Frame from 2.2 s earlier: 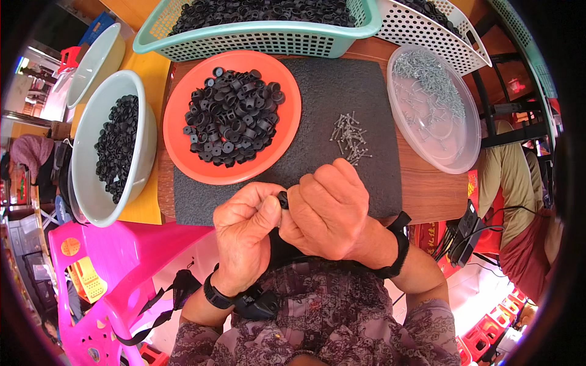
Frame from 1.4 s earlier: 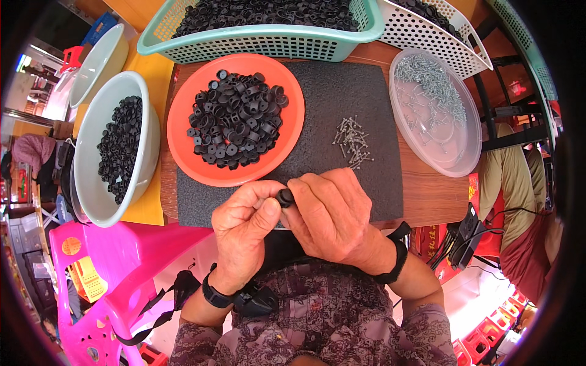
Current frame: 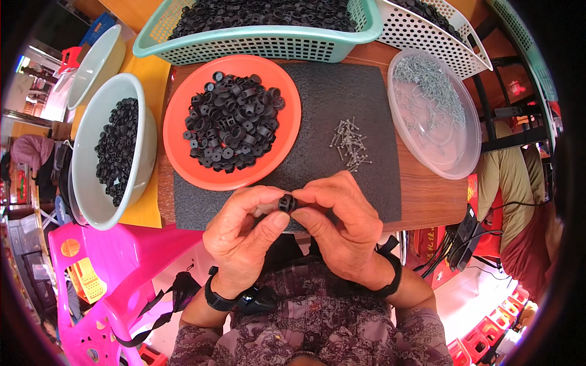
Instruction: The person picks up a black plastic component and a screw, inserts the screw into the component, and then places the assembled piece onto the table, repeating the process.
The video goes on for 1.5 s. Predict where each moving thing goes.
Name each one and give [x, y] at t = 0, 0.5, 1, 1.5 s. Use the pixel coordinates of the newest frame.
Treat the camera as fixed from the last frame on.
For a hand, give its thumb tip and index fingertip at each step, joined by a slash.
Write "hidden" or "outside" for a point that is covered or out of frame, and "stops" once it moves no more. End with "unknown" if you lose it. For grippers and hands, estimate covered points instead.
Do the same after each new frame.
left hand: [284, 217]/[276, 192] [277, 211]/[270, 188] [279, 213]/[278, 196] [272, 214]/[269, 198]
right hand: [297, 213]/[300, 194] [293, 213]/[297, 193] [285, 224]/[289, 195] [288, 220]/[288, 194]

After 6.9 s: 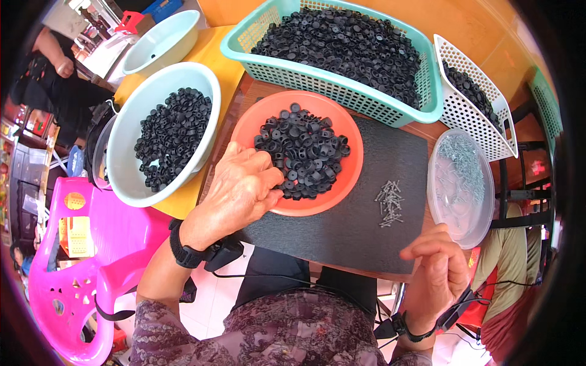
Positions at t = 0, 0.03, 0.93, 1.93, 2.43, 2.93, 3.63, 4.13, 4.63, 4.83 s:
small black plastic wheel: hidden hidden hidden [338, 228] [335, 250] [333, 250] [348, 245] [355, 241] [351, 243] [349, 245]
small metal screw: hidden hidden hidden hidden hidden hidden [378, 215] [365, 244] [356, 245] hidden
left hand: [274, 196]/[274, 184] [274, 195]/[274, 184] [295, 200]/[297, 189] [339, 236]/[336, 219] [339, 259]/[331, 243] [337, 258]/[331, 243] [348, 252]/[346, 238] [355, 245]/[352, 232] [349, 249]/[351, 233] [348, 251]/[350, 236]
right hand: [444, 257]/[419, 253] [440, 256]/[416, 250] [334, 210]/[334, 196] [349, 227]/[348, 218] [393, 238]/[398, 229] [399, 226]/[401, 223] [386, 223]/[386, 213] [375, 248]/[376, 232] [362, 248]/[365, 232] [359, 248]/[361, 234]

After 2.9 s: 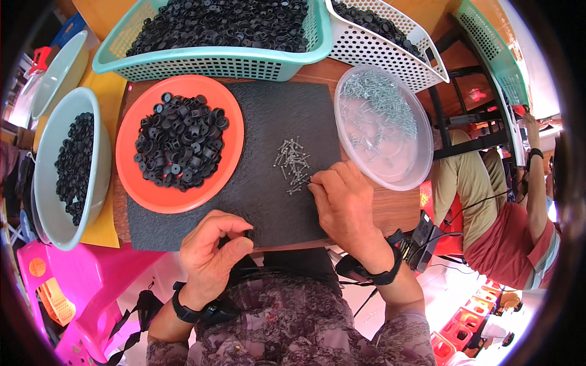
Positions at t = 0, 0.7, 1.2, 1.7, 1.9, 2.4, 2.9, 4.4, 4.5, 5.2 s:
small black plastic wheel: [244, 234] [255, 226] [258, 220] [256, 223] [255, 226] [232, 225] [221, 223] [218, 221] stops
small metal screw: hidden [286, 181] [270, 220] [261, 224] hidden hidden hidden [224, 218] stops
black plastic caster housing: hidden hidden hidden hidden hidden hidden hidden [238, 205] [238, 206] [260, 202]
left hand: [250, 242]/[242, 226] [256, 233]/[252, 217] [256, 225]/[254, 210] [254, 230]/[252, 212] [255, 232]/[253, 216] [229, 229]/[232, 214] [216, 223]/[221, 210] [206, 226]/[214, 211] [206, 225]/[214, 210] [211, 222]/[214, 207]
right hand: [318, 186]/[318, 182] [298, 188]/[295, 176] [283, 222]/[280, 203] [270, 225]/[268, 206] [266, 226]/[264, 209] [240, 229]/[240, 213] [229, 222]/[229, 217] [242, 212]/[232, 184] [243, 215]/[233, 185] [260, 215]/[261, 189]

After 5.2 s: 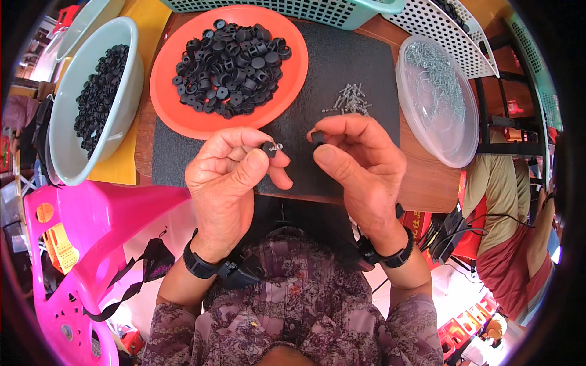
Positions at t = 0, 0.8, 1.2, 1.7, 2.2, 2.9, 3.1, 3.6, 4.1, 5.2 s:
small black plastic wheel: [268, 149] [290, 173] [284, 170] [291, 171] [295, 168] [295, 168] [295, 168] [291, 166] [291, 165] [286, 167]
small metal screw: [277, 147] [300, 172] [294, 168] [302, 172] [304, 169] hidden hidden hidden hidden hidden
black plastic caster housing: [319, 139] [310, 180] [316, 171] [316, 163] [311, 165] [308, 165] [308, 165] [304, 163] [304, 162] [294, 164]
left hand: [259, 152]/[263, 137] [281, 177]/[284, 160] [277, 174]/[280, 157] [288, 174]/[287, 158] [295, 176]/[290, 157] [301, 173]/[289, 158] [300, 174]/[288, 159] [297, 173]/[286, 156] [298, 172]/[286, 157] [290, 180]/[277, 151]
right hand: [316, 153]/[322, 124] [311, 194]/[312, 163] [326, 177]/[318, 152] [334, 159]/[309, 149] [324, 164]/[308, 147] [318, 167]/[308, 145] [318, 167]/[308, 145] [316, 164]/[305, 144] [317, 161]/[306, 144] [304, 173]/[300, 154]

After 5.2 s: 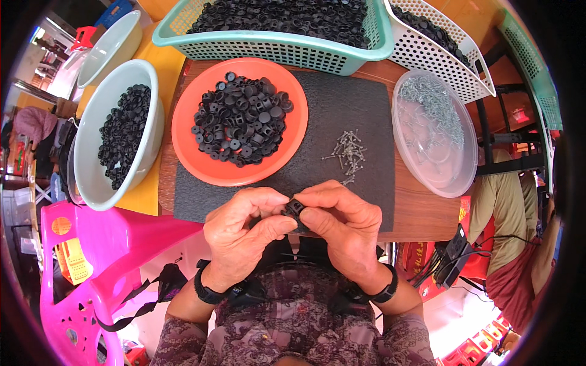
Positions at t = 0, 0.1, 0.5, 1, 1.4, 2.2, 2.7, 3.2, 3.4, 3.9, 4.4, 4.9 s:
black plastic caster housing: [295, 208] [297, 207] [296, 207] [297, 205] [295, 204] [296, 204] [298, 202] [291, 204] [292, 211] [294, 215] [309, 209] hidden
left hand: [292, 221]/[280, 197] [294, 222]/[282, 197] [297, 220]/[285, 194] [298, 220]/[292, 189] [300, 220]/[294, 187] [299, 216]/[294, 191] [305, 217]/[300, 192] [300, 217]/[292, 200] [302, 221]/[290, 204] [305, 225]/[291, 208] [306, 210]/[311, 209] [214, 162]/[207, 150]
right hand: [303, 214]/[299, 199] [305, 213]/[301, 198] [305, 213]/[301, 198] [305, 206]/[303, 198] [304, 205]/[303, 194] [303, 206]/[303, 196] [305, 211]/[306, 197] [292, 239]/[303, 195] [286, 237]/[299, 197] [288, 241]/[302, 203] [309, 220]/[313, 193] [450, 35]/[454, 26]

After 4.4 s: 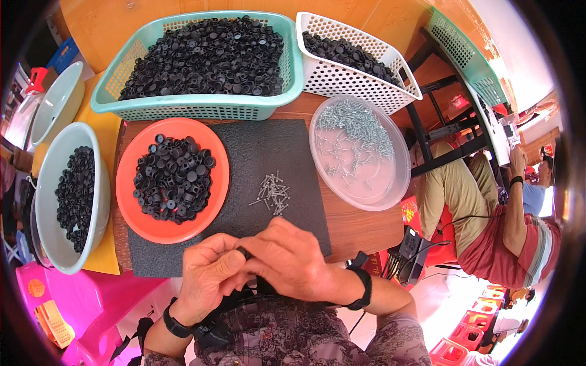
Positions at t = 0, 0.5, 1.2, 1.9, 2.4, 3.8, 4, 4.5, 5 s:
small black plastic wheel: hidden hidden hidden [207, 235] [227, 248] stops
small metal screw: hidden hidden hidden hidden hidden [241, 234] [233, 240] [233, 242] hidden
left hand: [239, 255]/[248, 251] [156, 223]/[149, 212] [187, 217]/[180, 207] [209, 239]/[206, 227] [234, 256]/[226, 239] [229, 254]/[226, 238] stops
right hand: [247, 261]/[243, 239] [366, 54]/[370, 44] [290, 176]/[286, 167] [220, 233]/[217, 225] [235, 247]/[236, 245] [249, 235]/[241, 227] [243, 241]/[235, 232] [242, 243]/[236, 235] [239, 247]/[238, 240]

